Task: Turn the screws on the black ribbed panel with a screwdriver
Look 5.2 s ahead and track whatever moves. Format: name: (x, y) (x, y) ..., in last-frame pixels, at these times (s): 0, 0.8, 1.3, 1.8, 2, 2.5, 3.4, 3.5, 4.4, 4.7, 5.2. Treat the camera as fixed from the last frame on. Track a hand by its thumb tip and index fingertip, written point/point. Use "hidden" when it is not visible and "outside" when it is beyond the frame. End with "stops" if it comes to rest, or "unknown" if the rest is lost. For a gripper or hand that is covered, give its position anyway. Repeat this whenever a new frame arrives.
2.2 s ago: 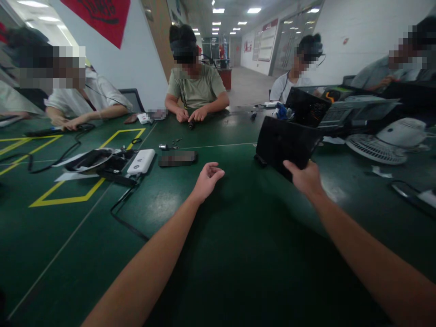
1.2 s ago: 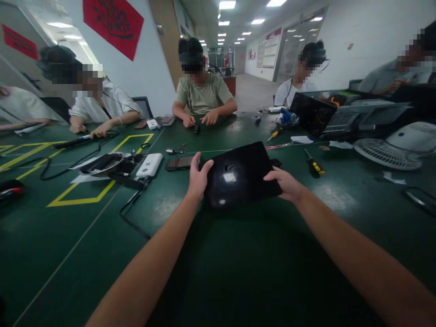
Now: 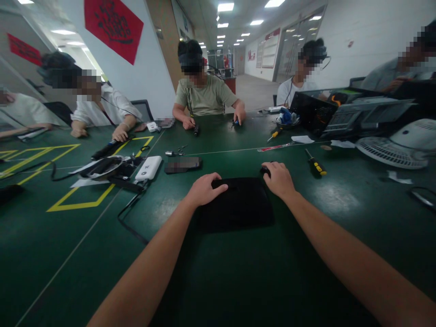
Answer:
small black stand bracket: (266, 172) (271, 166) (257, 161) (228, 183) (228, 183) (228, 187) (234, 187) stops
right hand: (264, 172)/(260, 166) (268, 167)/(268, 159) (261, 162)/(259, 149) (236, 187)/(221, 179) (235, 187)/(220, 179) (231, 191)/(216, 186) (278, 171)/(279, 168) (279, 175)/(279, 170) (299, 168)/(299, 160) (356, 170)/(364, 162) (317, 164)/(321, 165)

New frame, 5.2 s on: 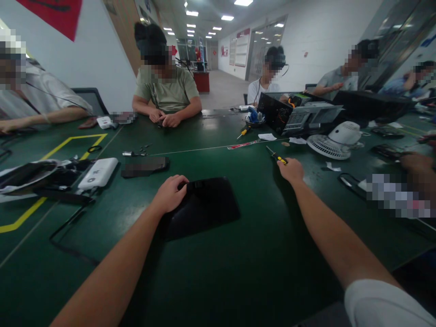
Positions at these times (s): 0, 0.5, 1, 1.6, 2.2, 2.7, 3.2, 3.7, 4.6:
black ribbed plastic panel: (202, 207) (202, 207) (202, 207) (202, 207) (202, 207) (208, 205) (225, 189) (199, 193) (189, 202)
small black stand bracket: (199, 188) (199, 188) (199, 188) (199, 188) (199, 185) (199, 182) (190, 178) hidden hidden
left hand: (187, 186)/(188, 187) (188, 187)/(189, 188) (189, 185)/(191, 188) (211, 189)/(208, 177) (214, 187)/(210, 188) (202, 183)/(201, 185) (204, 172)/(198, 181) (196, 182)/(196, 179) (156, 194)/(176, 184)
right hand: (278, 161)/(282, 161) (274, 160)/(278, 152) (261, 159)/(268, 155) (263, 165)/(259, 163) (262, 166)/(256, 164) (257, 167)/(253, 165) (223, 192)/(212, 179) (220, 197)/(211, 175) (241, 173)/(232, 163)

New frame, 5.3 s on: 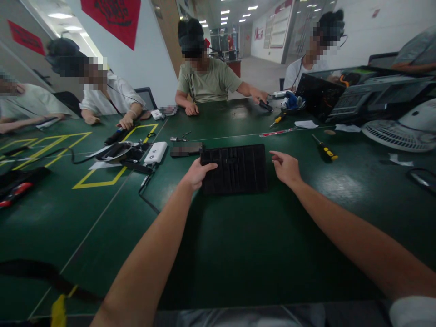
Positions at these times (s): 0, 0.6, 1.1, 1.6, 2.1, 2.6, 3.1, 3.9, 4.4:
black ribbed plastic panel: (233, 170) (240, 164) (232, 165) (233, 163) (230, 159) stops
small silver screw: hidden hidden hidden hidden (269, 145) (232, 148) stops
left hand: (219, 166)/(216, 160) (222, 169)/(218, 161) (218, 168)/(213, 159) (220, 159)/(214, 155) stops
right hand: (275, 160)/(268, 152) (276, 162)/(267, 156) (275, 163)/(270, 163) (274, 164)/(269, 163) (266, 148)/(266, 144) (231, 152)/(231, 145) (232, 150)/(230, 147) (258, 139)/(257, 136) (319, 154)/(326, 152)

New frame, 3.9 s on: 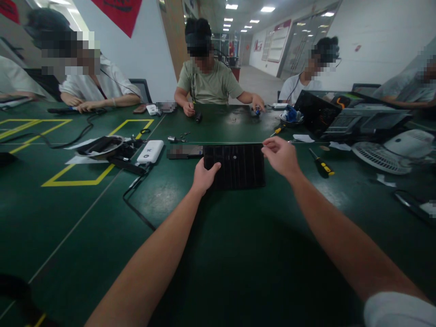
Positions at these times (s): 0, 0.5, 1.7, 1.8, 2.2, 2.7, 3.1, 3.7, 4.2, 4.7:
black and yellow screwdriver: (322, 164) (317, 165) (267, 141) (266, 141) (268, 148) (264, 146) (264, 148) (263, 148) (263, 147) (259, 151)
right hand: (263, 149)/(262, 146) (316, 168)/(321, 166) (268, 145)/(269, 143) (269, 144)/(269, 143) (271, 154)/(265, 148) (268, 151)/(262, 147) (268, 151)/(262, 148) (269, 151)/(262, 147) (266, 150)/(263, 148) (260, 152)/(258, 151)

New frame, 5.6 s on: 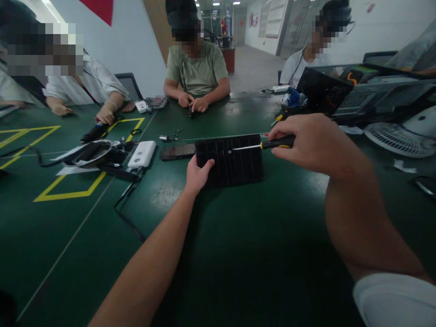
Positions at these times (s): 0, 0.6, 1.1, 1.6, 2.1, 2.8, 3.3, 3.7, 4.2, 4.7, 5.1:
right hand: (276, 148)/(268, 144) (264, 148)/(257, 144) (266, 147)/(258, 144) (264, 148)/(259, 146) (262, 150)/(260, 147) (260, 149)/(262, 147) (259, 149)/(260, 147) (259, 149)/(262, 147) (260, 149)/(262, 147) stops

